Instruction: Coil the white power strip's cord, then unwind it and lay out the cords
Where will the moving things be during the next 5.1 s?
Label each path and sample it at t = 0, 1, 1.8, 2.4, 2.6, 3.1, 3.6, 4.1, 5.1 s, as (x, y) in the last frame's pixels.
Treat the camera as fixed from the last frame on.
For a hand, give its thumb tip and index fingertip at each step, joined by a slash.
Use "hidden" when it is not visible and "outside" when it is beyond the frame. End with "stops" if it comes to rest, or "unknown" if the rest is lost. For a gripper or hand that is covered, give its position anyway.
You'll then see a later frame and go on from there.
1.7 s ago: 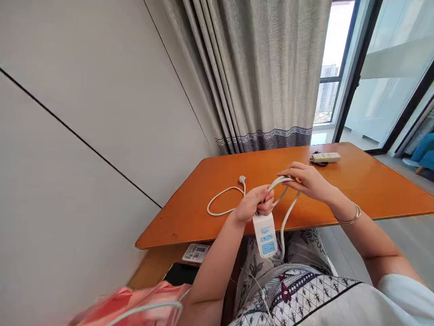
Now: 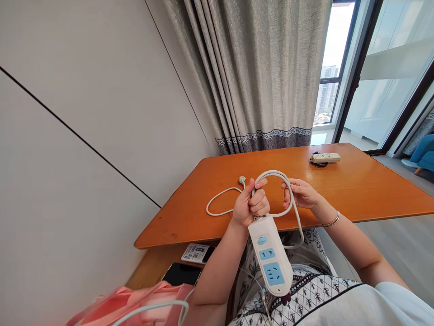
white power strip with blue sockets and white cord: (269, 254) (269, 216) (272, 216) (272, 228) (272, 249) stops
left hand: (253, 176)/(255, 190) (223, 166)/(230, 180) (275, 191)/(275, 188) (268, 186)/(269, 195) (267, 189)/(271, 201) (266, 179)/(274, 190) (271, 184)/(270, 199) (264, 177)/(262, 195) (252, 174)/(254, 191)
right hand: (290, 186)/(282, 188) (278, 214)/(271, 191) (281, 211)/(271, 200) (283, 190)/(277, 174) (279, 193)/(270, 172) (279, 179)/(270, 172) (276, 182)/(281, 190) (287, 174)/(280, 179) (285, 176)/(277, 190)

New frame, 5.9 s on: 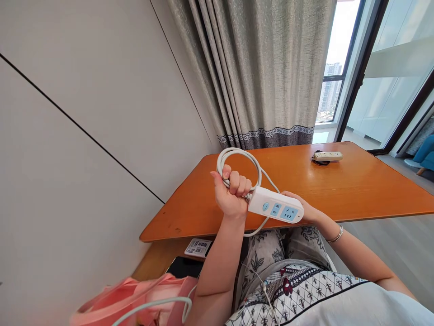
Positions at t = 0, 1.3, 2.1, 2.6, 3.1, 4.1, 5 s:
white power strip with blue sockets and white cord: (275, 206) (253, 189) (276, 243) (273, 247) (273, 232) (262, 196) (274, 234)
left hand: (208, 165)/(225, 179) (247, 177)/(249, 179) (264, 179)/(264, 193) (260, 175)/(263, 193) (226, 165)/(238, 182) (241, 181)/(248, 182) (274, 193)/(279, 206)
right hand: (280, 212)/(277, 204) (288, 204)/(287, 201) (278, 166)/(269, 158) (284, 166)/(285, 182) (277, 190)/(273, 197) (294, 205)/(286, 203) (272, 218)/(271, 209)

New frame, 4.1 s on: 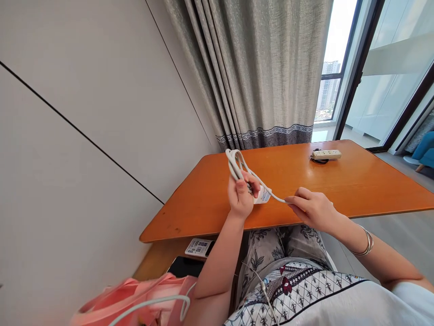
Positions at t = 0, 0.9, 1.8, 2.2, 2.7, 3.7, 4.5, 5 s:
white power strip with blue sockets and white cord: (261, 195) (273, 232) (265, 249) (271, 241) (271, 237) (275, 224) (285, 199) (281, 193)
left hand: (239, 180)/(246, 182) (272, 192)/(278, 204) (258, 184)/(260, 202) (254, 177)/(258, 194) (250, 175)/(258, 191) (259, 170)/(262, 186) (255, 172)/(256, 189) (261, 174)/(257, 188)
right hand: (293, 204)/(285, 202) (270, 216)/(270, 208) (291, 170)/(290, 168) (291, 180)/(277, 181) (288, 179)/(282, 182) (290, 196)/(278, 187) (300, 204)/(298, 180) (294, 189)/(286, 191)

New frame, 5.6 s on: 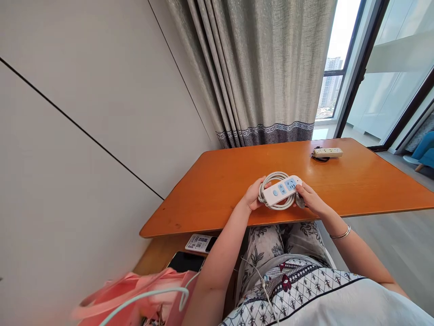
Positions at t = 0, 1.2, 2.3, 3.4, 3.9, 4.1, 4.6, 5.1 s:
white power strip with blue sockets and white cord: (281, 189) (336, 170) stops
left hand: (267, 175)/(267, 187) (278, 197)/(277, 196) (279, 199)/(279, 200) (281, 204)/(281, 198) stops
right hand: (294, 184)/(287, 185) (345, 166)/(346, 170) (323, 174)/(322, 169) (290, 202)/(289, 192) stops

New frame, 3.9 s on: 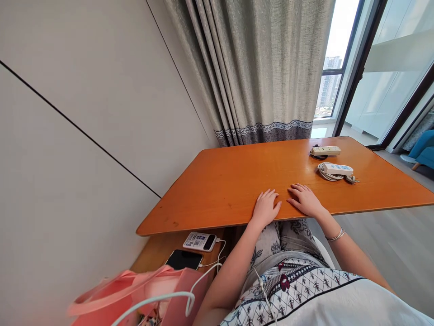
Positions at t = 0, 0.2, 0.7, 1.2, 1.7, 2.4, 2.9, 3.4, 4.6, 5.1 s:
white power strip with blue sockets and white cord: (336, 170) (336, 170) (336, 170) (336, 170) (336, 170) (334, 170) (318, 172) (278, 178) (330, 171) (337, 170)
left hand: (279, 202)/(279, 196) (279, 202)/(279, 196) (279, 202)/(279, 196) (279, 203)/(279, 197) (279, 203)/(279, 197) (279, 203)/(279, 197) (280, 202)/(280, 196) (276, 192)/(262, 177) (263, 202)/(266, 199) (224, 166)/(223, 164)
right hand: (288, 199)/(287, 190) (288, 199)/(287, 190) (288, 199)/(287, 190) (288, 199)/(287, 190) (288, 200)/(285, 192) (338, 175)/(336, 166) (318, 178)/(323, 171) (282, 178)/(283, 181) (329, 170)/(327, 174) (337, 169)/(335, 172)

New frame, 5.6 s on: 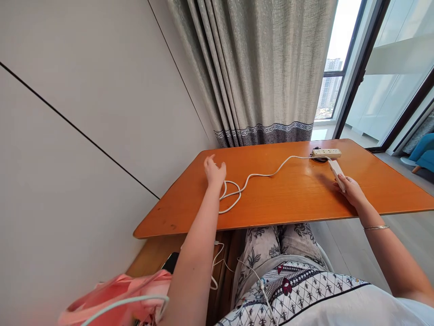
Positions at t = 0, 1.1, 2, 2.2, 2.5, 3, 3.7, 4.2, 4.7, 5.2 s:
white power strip with blue sockets and white cord: (337, 171) (345, 171) (352, 170) stops
beige power strip with black cord: (326, 153) (326, 153) (325, 152) (320, 153) (318, 152) (311, 153) (290, 153) (331, 161) (351, 173) (353, 172)
left hand: (222, 163)/(215, 155) (238, 173)/(236, 173) (238, 195)/(242, 192) (228, 193)/(236, 190) (221, 193)/(227, 191) (243, 194)/(246, 189) (273, 183)/(268, 177) (231, 158)/(236, 162) (229, 170)/(230, 166) (228, 163)/(224, 161)
right hand: (337, 174)/(337, 178) (350, 174)/(344, 168) (329, 160)/(330, 153) (327, 158)/(326, 150) (321, 158)/(320, 147) (310, 158)/(313, 152) (287, 158)/(282, 142) (326, 169)/(324, 148) (349, 181)/(348, 166) (351, 179)/(351, 165)

